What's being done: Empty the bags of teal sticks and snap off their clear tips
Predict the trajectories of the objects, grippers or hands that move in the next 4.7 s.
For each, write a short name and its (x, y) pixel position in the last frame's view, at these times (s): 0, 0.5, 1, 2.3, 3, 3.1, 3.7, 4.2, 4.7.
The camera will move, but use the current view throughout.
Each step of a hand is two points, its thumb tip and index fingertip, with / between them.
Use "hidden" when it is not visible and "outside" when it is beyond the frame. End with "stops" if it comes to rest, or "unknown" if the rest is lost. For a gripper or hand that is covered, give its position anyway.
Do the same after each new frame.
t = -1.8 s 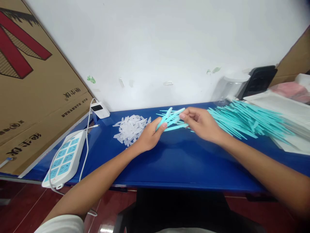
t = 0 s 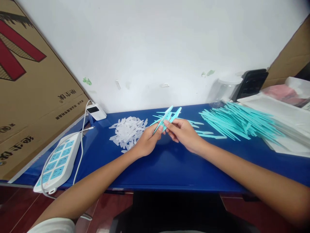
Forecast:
bunch of teal sticks: (163, 119) (161, 119) (158, 117) (151, 114) (165, 125) (166, 128) hidden hidden hidden
teal stick: hidden hidden (195, 132) (195, 132) (195, 132) (195, 132) (195, 132) (184, 136) (172, 138)
teal stick: (209, 136) (209, 136) (209, 136) (209, 136) (209, 136) (209, 136) (209, 136) (198, 143) (190, 145)
left hand: (163, 126)/(163, 135) (161, 125)/(164, 132) (159, 121)/(161, 129) (153, 117)/(153, 129) (168, 135)/(165, 134) (170, 142)/(167, 136) (164, 136)/(164, 135) (163, 136)/(164, 136) (168, 141)/(171, 135)
right hand: (163, 121)/(167, 132) (168, 115)/(171, 126) unknown

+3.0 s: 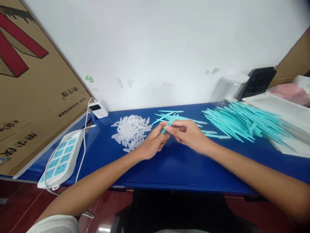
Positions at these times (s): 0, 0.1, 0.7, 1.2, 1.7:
teal stick: (206, 132) (206, 132) (206, 132) (190, 136) (178, 138)
teal stick: (213, 135) (213, 135) (213, 135) (202, 143) (194, 145)
left hand: (171, 134)/(168, 134) (173, 141)/(170, 135) (167, 135)/(167, 134) (166, 135)/(167, 135) (171, 140)/(174, 134)
right hand: (165, 132)/(165, 135) (164, 133)/(167, 138) (222, 114)/(228, 110) (198, 144)/(204, 141) (193, 140)/(196, 141)

